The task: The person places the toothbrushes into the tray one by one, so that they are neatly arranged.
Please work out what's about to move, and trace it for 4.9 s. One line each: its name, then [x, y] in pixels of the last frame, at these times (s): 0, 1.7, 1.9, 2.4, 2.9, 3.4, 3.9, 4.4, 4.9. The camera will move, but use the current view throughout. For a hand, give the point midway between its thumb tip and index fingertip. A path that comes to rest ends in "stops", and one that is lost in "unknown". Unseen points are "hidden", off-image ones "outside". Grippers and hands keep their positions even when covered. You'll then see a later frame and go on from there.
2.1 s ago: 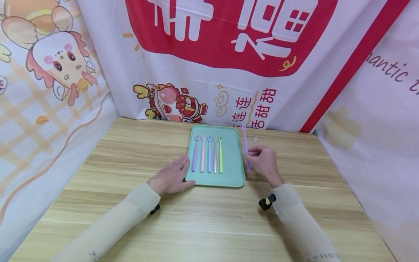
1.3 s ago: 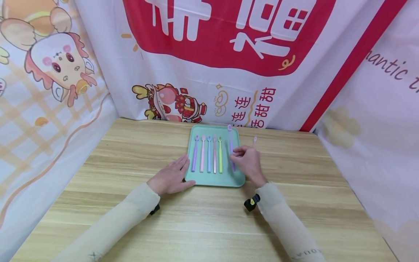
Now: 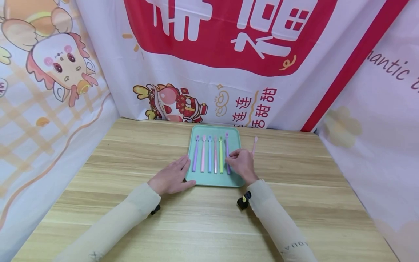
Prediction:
right hand: [224, 158] [223, 160] [223, 160] [224, 158] [229, 154] [240, 150] [249, 149] [251, 151] [250, 153]

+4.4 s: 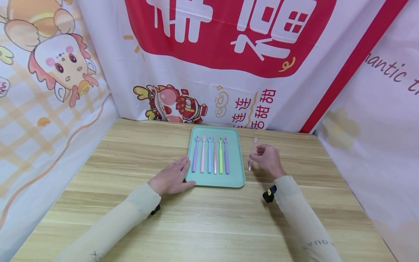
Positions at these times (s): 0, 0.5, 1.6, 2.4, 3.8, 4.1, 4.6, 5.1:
pink toothbrush: [253, 154] [253, 154] [255, 155] [255, 155] [244, 150] [240, 150] [237, 151] [235, 154]
right hand: [250, 152] [249, 153] [250, 157] [252, 155] [241, 151] [237, 151] [233, 152] [231, 155]

